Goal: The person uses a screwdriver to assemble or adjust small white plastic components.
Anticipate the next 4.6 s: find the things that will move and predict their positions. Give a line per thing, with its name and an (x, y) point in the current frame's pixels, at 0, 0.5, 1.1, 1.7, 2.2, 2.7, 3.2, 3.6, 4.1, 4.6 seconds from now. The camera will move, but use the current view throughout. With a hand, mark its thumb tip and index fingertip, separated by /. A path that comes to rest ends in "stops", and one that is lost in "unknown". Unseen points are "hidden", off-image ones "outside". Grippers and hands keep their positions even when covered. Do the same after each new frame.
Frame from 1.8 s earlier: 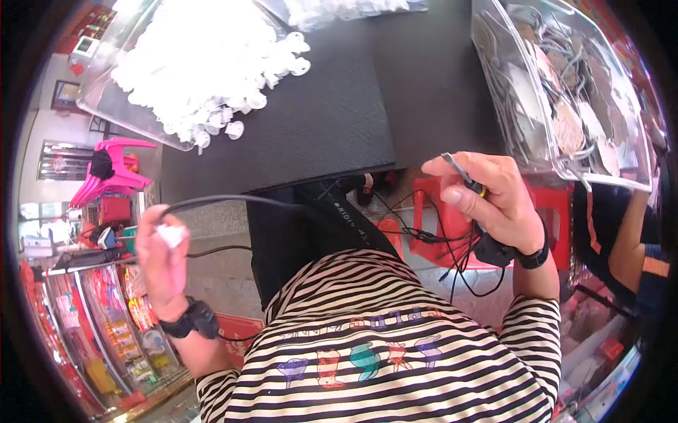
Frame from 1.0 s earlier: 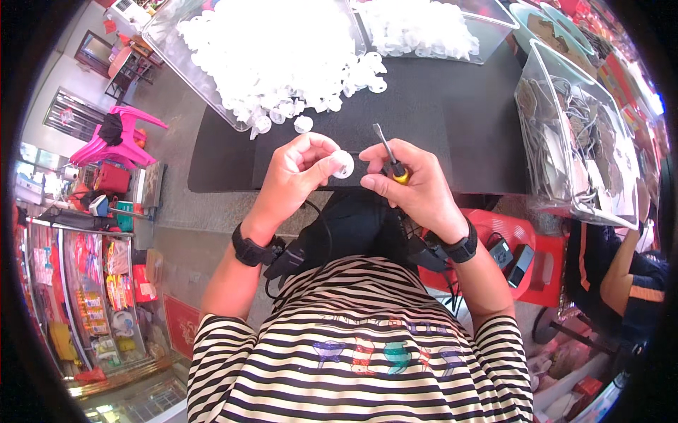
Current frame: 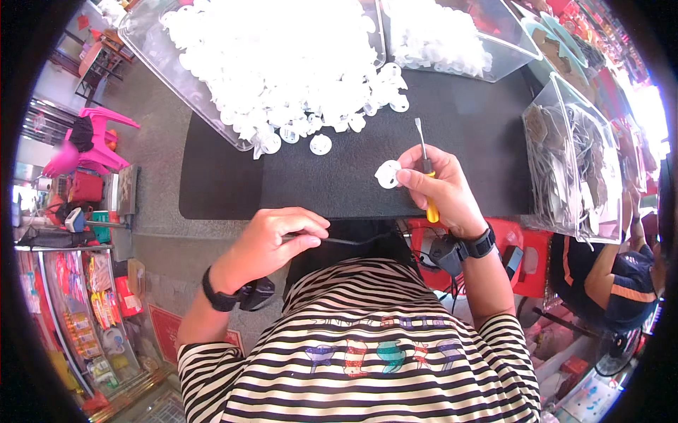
yellow-handled screwdriver: (428, 172) (418, 144) (433, 127) (438, 139) (433, 156) (423, 161) (422, 174) (418, 168) (411, 163) (409, 164)
small white plastic component: (389, 174) (377, 150) (392, 124) (394, 137) (394, 137) (392, 137) stops
left hand: (320, 241)/(323, 233) (347, 167)/(352, 129) (385, 131)/(392, 112) (387, 148)/(396, 129) (387, 144)/(397, 129) (386, 142)/(395, 125) (385, 143)/(394, 125) stops
right hand: (398, 174)/(400, 169) (387, 150)/(388, 144) (406, 124)/(408, 114) (422, 142)/(422, 116) (426, 167)/(427, 134) (420, 179)/(418, 141) (418, 189)/(414, 151) (418, 181)/(413, 147) (417, 175)/(407, 144) (413, 176)/(404, 144)

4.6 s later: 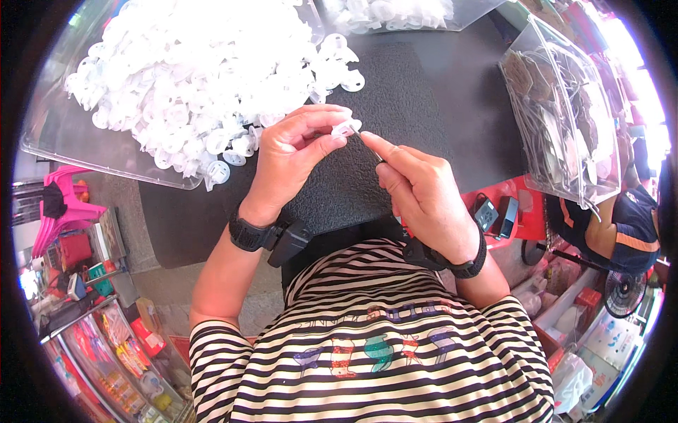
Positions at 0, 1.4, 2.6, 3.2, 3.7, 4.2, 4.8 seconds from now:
right hand: (386, 171)/(367, 135) (386, 171)/(368, 136) (384, 165)/(360, 134) (380, 165)/(359, 132) (378, 174)/(365, 141) (379, 172)/(362, 138) (386, 180)/(370, 151)

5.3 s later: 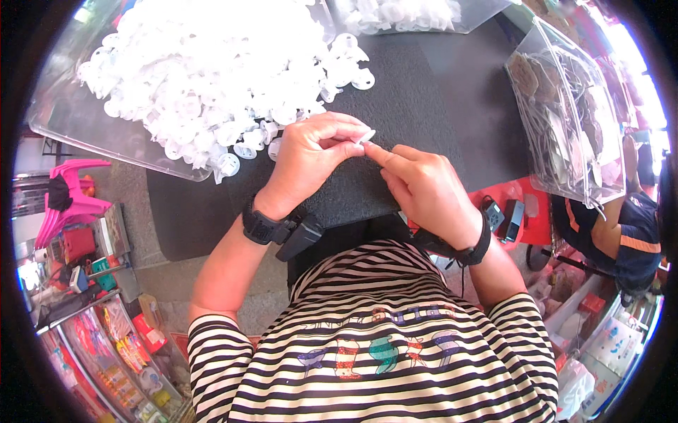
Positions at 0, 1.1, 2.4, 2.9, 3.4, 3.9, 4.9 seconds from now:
yellow-handled screwdriver: hidden (409, 19) (411, 111) (408, 124) (401, 117) (391, 131) (383, 132)
small white plastic component: hidden hidden (371, 133) (373, 140) (363, 131) (349, 132) (341, 129)
left hand: (360, 149)/(366, 132) (375, 168)/(385, 164) (373, 149)/(382, 116) (376, 143)/(379, 126) (365, 142)/(368, 118) (348, 141)/(353, 119) (341, 138)/(344, 112)
right hand: (391, 174)/(368, 146) (379, 23)/(385, 13) (383, 128)/(389, 130) (381, 137)/(388, 136) (373, 124)/(377, 123) (376, 139)/(380, 97) (377, 149)/(373, 102)

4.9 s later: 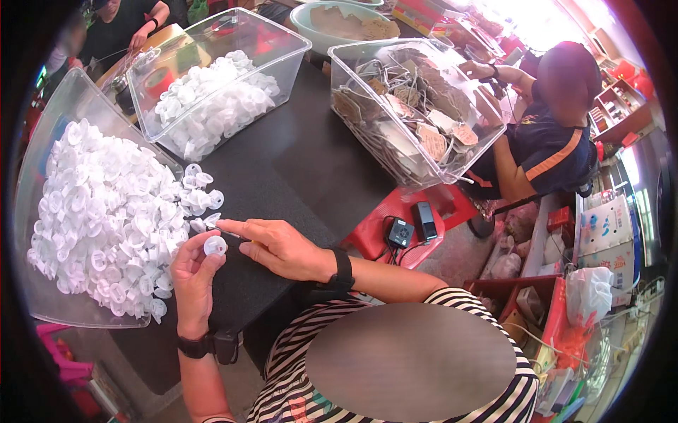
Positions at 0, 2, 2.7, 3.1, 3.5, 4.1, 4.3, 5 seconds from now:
yellow-handled screwdriver: (239, 237) (251, 244) (250, 245) (247, 244) stops
small white plastic component: (215, 246) (219, 239) (223, 241) stops
left hand: (218, 254)/(212, 232) (225, 252)/(214, 228) (229, 252)/(220, 231) (227, 252)/(220, 229) (231, 252)/(224, 228) stops
right hand: (243, 251)/(221, 219) (264, 254)/(238, 236) (268, 253)/(236, 238) (267, 254)/(235, 238) (263, 250)/(232, 235) (266, 253)/(236, 240) stops

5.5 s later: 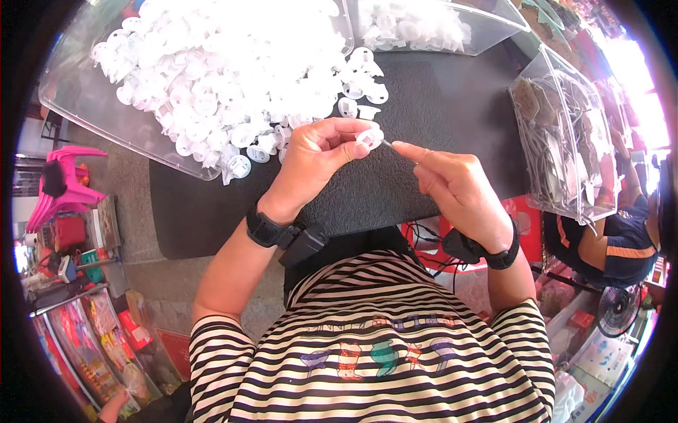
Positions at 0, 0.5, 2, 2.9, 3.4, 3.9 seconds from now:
small white plastic component: (370, 139) (370, 141) (374, 145) (372, 143) (376, 150) (368, 140)
left hand: (366, 147)/(371, 127) (367, 151)/(372, 130) (369, 159)/(377, 131) (369, 156)/(375, 131) (372, 162)/(380, 142) (365, 150)/(372, 128)
right hand: (422, 172)/(398, 142) (417, 173)/(394, 143) (420, 184)/(398, 155) (417, 183)/(395, 153) (407, 183)/(382, 154) (411, 184)/(397, 151)

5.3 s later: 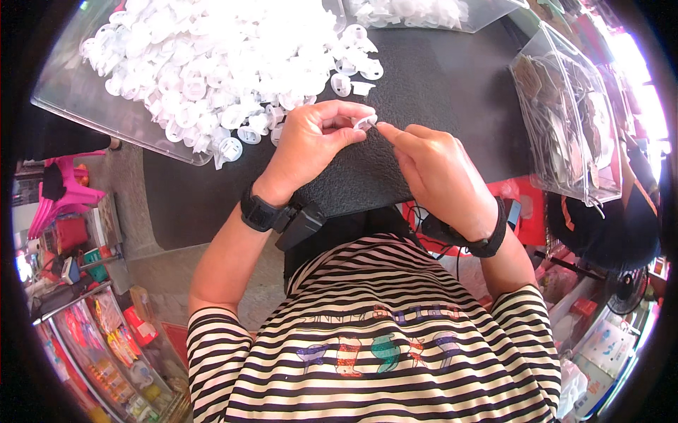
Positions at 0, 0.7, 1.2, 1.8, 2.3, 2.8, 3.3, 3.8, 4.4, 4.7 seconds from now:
yellow-handled screwdriver: (390, 141) (395, 141) (402, 129) (410, 114) outside (357, 105) (352, 191) (306, 224) (386, 195) (357, 264)
small white plastic component: (366, 123) (362, 110) (371, 122) (364, 111) outside hidden hidden hidden hidden hidden
small white plastic component: hidden hidden hidden hidden hidden (235, 148) (241, 141) (200, 80) (234, 109) hidden
left hand: (362, 134)/(370, 112) (357, 121)/(360, 97) (363, 133)/(372, 114) (362, 128)/(365, 103) (215, 160)/(203, 143) (250, 160)/(238, 140) (250, 154)/(242, 134) (192, 98)/(179, 72) (234, 113)/(226, 90) (111, 170)/(101, 153)
right hand: (404, 152)/(384, 127) (414, 163)/(394, 132) (407, 159)/(381, 128) (396, 133)/(390, 97) outside (340, 97)/(333, 81) (331, 211)/(313, 188) (300, 236)/(286, 221) (384, 195)/(379, 186) (352, 273)/(336, 263)

